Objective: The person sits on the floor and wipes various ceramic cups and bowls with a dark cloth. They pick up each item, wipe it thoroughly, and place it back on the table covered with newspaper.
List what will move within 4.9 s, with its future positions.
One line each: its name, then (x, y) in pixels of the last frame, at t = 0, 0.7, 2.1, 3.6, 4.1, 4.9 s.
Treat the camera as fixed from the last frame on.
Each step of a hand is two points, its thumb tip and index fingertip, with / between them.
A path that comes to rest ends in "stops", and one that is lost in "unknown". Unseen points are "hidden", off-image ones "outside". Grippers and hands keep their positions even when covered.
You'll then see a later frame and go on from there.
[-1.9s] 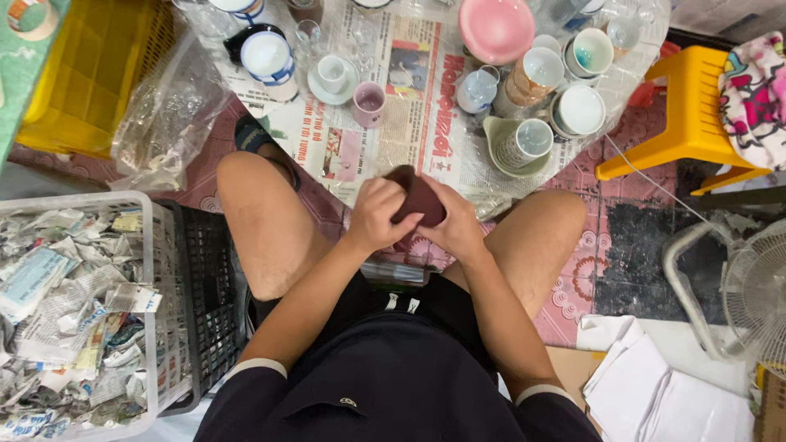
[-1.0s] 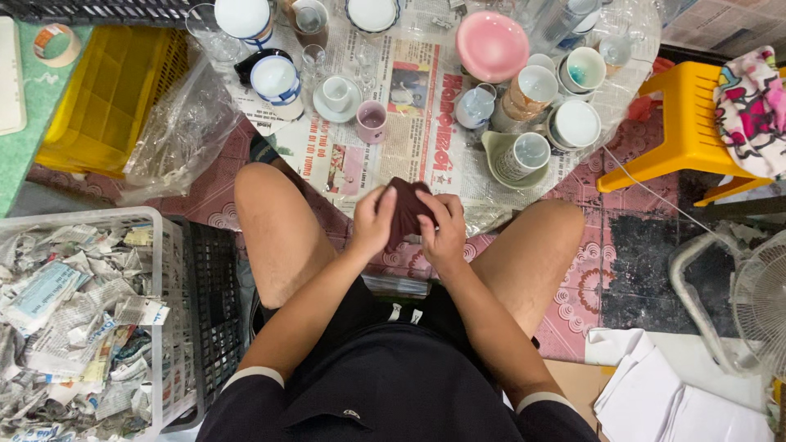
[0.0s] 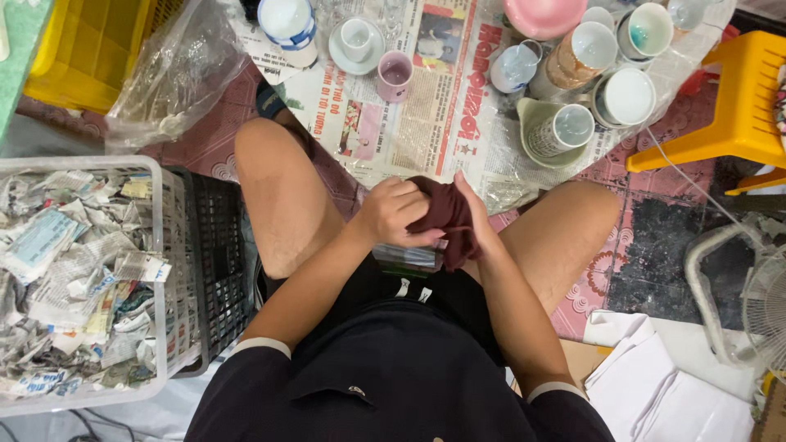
dark maroon cloth: (445, 216) (415, 183) (405, 180) (408, 190) (417, 170) (416, 190)
left hand: (440, 226)/(418, 211) (388, 158)/(402, 174) (374, 150)/(388, 155) (391, 158)/(389, 161) (408, 183)/(406, 132) (405, 183)/(396, 154)
right hand: (462, 175)/(428, 187) (406, 197)/(428, 159) (404, 205)/(430, 165) (435, 181)/(428, 180) (437, 186)/(444, 156) (439, 195)/(434, 170)

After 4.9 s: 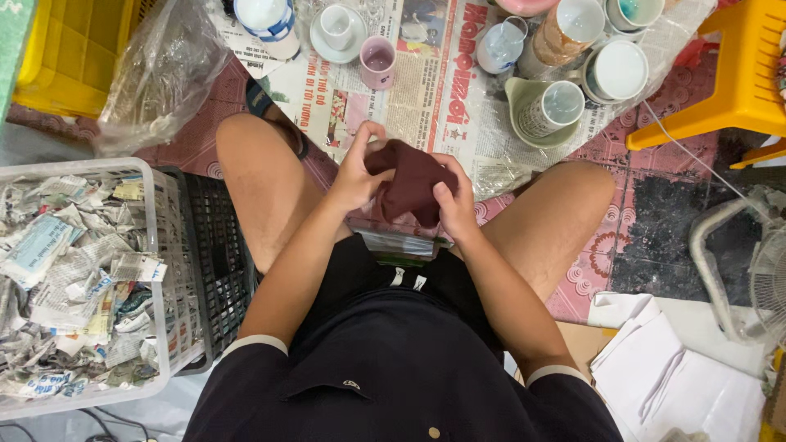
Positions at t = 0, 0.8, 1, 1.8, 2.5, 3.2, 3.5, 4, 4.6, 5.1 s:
dark maroon cloth: (410, 180) (405, 171) (395, 190) (372, 179) (338, 193) (337, 240) (361, 265) (344, 238) (317, 239) (313, 251)
left hand: (399, 173)/(389, 144) (396, 167)/(391, 146) (386, 172)/(385, 161) (398, 200)/(406, 189) (372, 249)/(374, 237) (312, 244)/(310, 225) (325, 261)/(309, 249) (311, 247)/(297, 223) (285, 264)/(270, 240) (287, 266)/(273, 238)
right hand: (433, 184)/(429, 159) (409, 201)/(434, 148) (397, 217)/(413, 168) (441, 264)/(447, 233) (376, 236)/(383, 224) (350, 267)/(354, 192) (402, 238)/(372, 211) (370, 195)/(350, 184) (327, 181)/(313, 185) (347, 225)/(320, 196)

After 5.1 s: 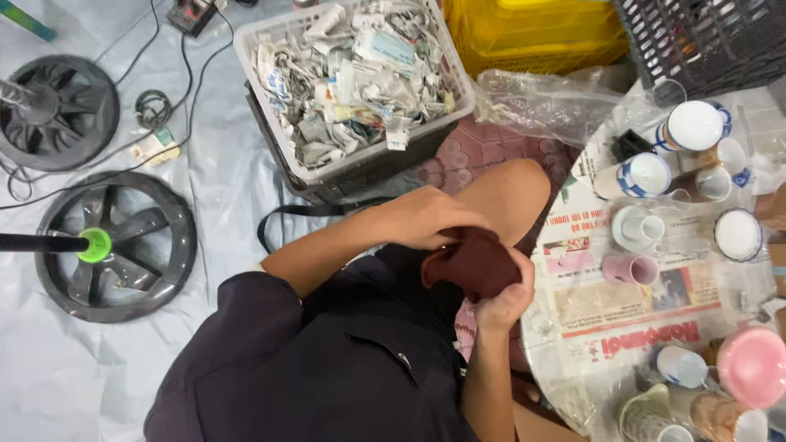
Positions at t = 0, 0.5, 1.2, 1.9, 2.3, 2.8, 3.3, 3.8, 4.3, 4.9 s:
dark maroon cloth: (474, 264) (473, 275) (489, 288) (466, 274) (479, 271) (471, 266) stops
left hand: (457, 246)/(490, 232) (466, 249)/(487, 234) (470, 271)/(501, 256) (457, 250)/(476, 244) (471, 251)/(488, 233) (460, 244)/(473, 237) (462, 242)/(490, 226) (466, 239)/(468, 229) (456, 245)/(486, 224) (458, 244)/(494, 233)
right hand: (522, 293)/(509, 251) (499, 317)/(519, 262) (520, 332)/(527, 272) (484, 315)/(512, 267) (536, 272)/(506, 245) (507, 292)/(514, 258) (511, 274)/(500, 246) (510, 289)/(518, 250) (506, 290)/(502, 249) (483, 283)/(507, 255)

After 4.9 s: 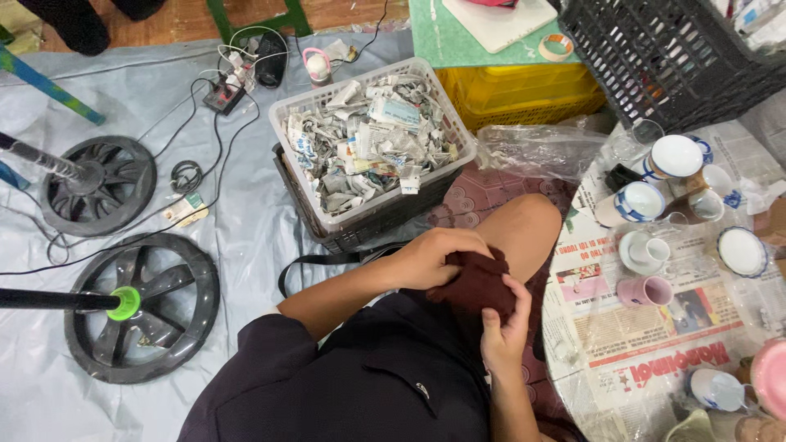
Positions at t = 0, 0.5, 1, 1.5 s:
dark maroon cloth: (476, 287) (477, 300) (534, 306) (564, 377)
left hand: (458, 270)/(490, 257) (464, 276)/(479, 259) (519, 290)/(553, 285) (558, 360)/(595, 355)
right hand: (485, 307)/(505, 279) (520, 299)/(494, 276) (566, 329)/(556, 305) (602, 387)/(584, 372)

